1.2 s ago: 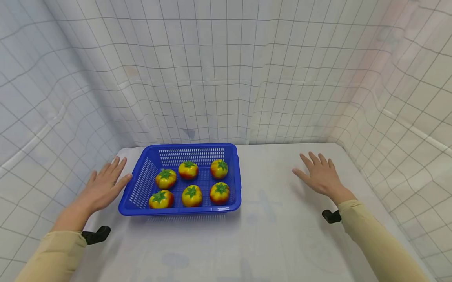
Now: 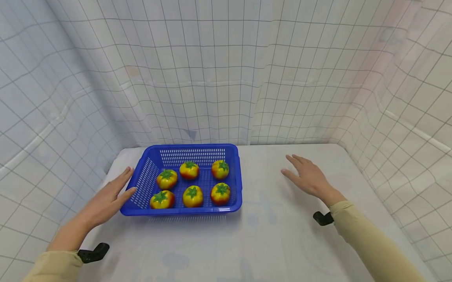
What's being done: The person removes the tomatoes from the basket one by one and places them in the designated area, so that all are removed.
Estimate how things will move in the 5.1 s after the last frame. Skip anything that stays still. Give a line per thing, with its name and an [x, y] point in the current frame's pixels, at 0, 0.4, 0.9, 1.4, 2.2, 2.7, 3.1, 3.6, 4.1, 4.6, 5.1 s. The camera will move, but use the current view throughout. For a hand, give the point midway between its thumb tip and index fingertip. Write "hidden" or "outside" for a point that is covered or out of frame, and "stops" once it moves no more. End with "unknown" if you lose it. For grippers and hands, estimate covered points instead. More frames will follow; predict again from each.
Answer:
left hand: [127, 179] [129, 184] [130, 191] [130, 198] [124, 208] [124, 209] [126, 208] stops
right hand: [278, 163] [271, 164] [264, 167] [256, 165] [242, 159] [226, 154] [209, 152] [195, 155] [185, 157] [183, 160] [184, 165]

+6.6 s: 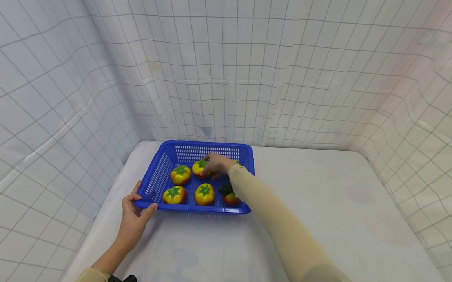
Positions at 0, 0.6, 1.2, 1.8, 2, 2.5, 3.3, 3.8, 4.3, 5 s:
yellow-red tomato with green top: [202, 169] [203, 167] [214, 155] [238, 149] [249, 148] [268, 150] [283, 158] [288, 168] [291, 176] [292, 176]
right hand: [195, 167] [195, 166] [207, 155] [232, 148] [241, 148] [261, 149] [276, 157] [282, 167] [285, 174] [285, 175]

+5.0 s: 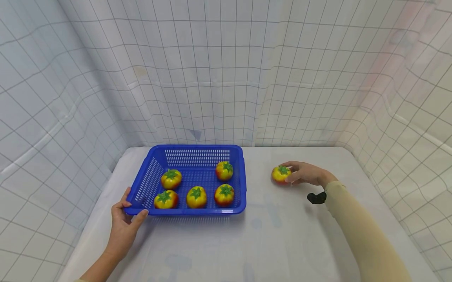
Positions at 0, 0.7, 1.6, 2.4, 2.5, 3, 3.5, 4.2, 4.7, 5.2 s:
right hand: [276, 174] [276, 174] [277, 174] [281, 171] [283, 169] [288, 161] [279, 154] [248, 151] [222, 154] [198, 160]

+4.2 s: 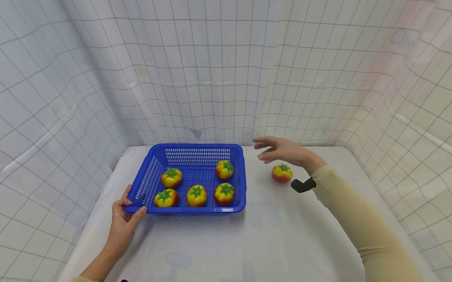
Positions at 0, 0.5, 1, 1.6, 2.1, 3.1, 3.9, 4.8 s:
right hand: [248, 150] [222, 153] [199, 159] [182, 164] [176, 166] [169, 172] [167, 176] [164, 177]

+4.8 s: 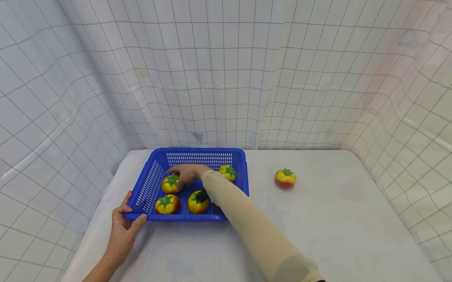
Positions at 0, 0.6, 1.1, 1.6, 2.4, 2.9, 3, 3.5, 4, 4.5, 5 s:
yellow-red tomato with green top: [172, 185] [172, 185] [176, 180] [179, 172] [200, 157] [216, 155] [221, 154] [247, 154] [271, 155] [291, 159] [306, 162]
right hand: [165, 182] [166, 181] [169, 179] [173, 172] [194, 157] [210, 154] [215, 153] [240, 154] [263, 154] [284, 158] [298, 162]

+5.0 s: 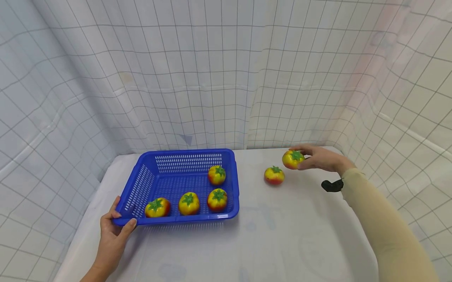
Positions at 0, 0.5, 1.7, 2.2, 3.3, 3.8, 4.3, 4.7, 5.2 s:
yellow-red tomato with green top: [293, 159] [301, 167] [302, 175] stops
right hand: [286, 159] [293, 167] [294, 175] [294, 175] [296, 174] [305, 163] [294, 156] [275, 157] [248, 159]

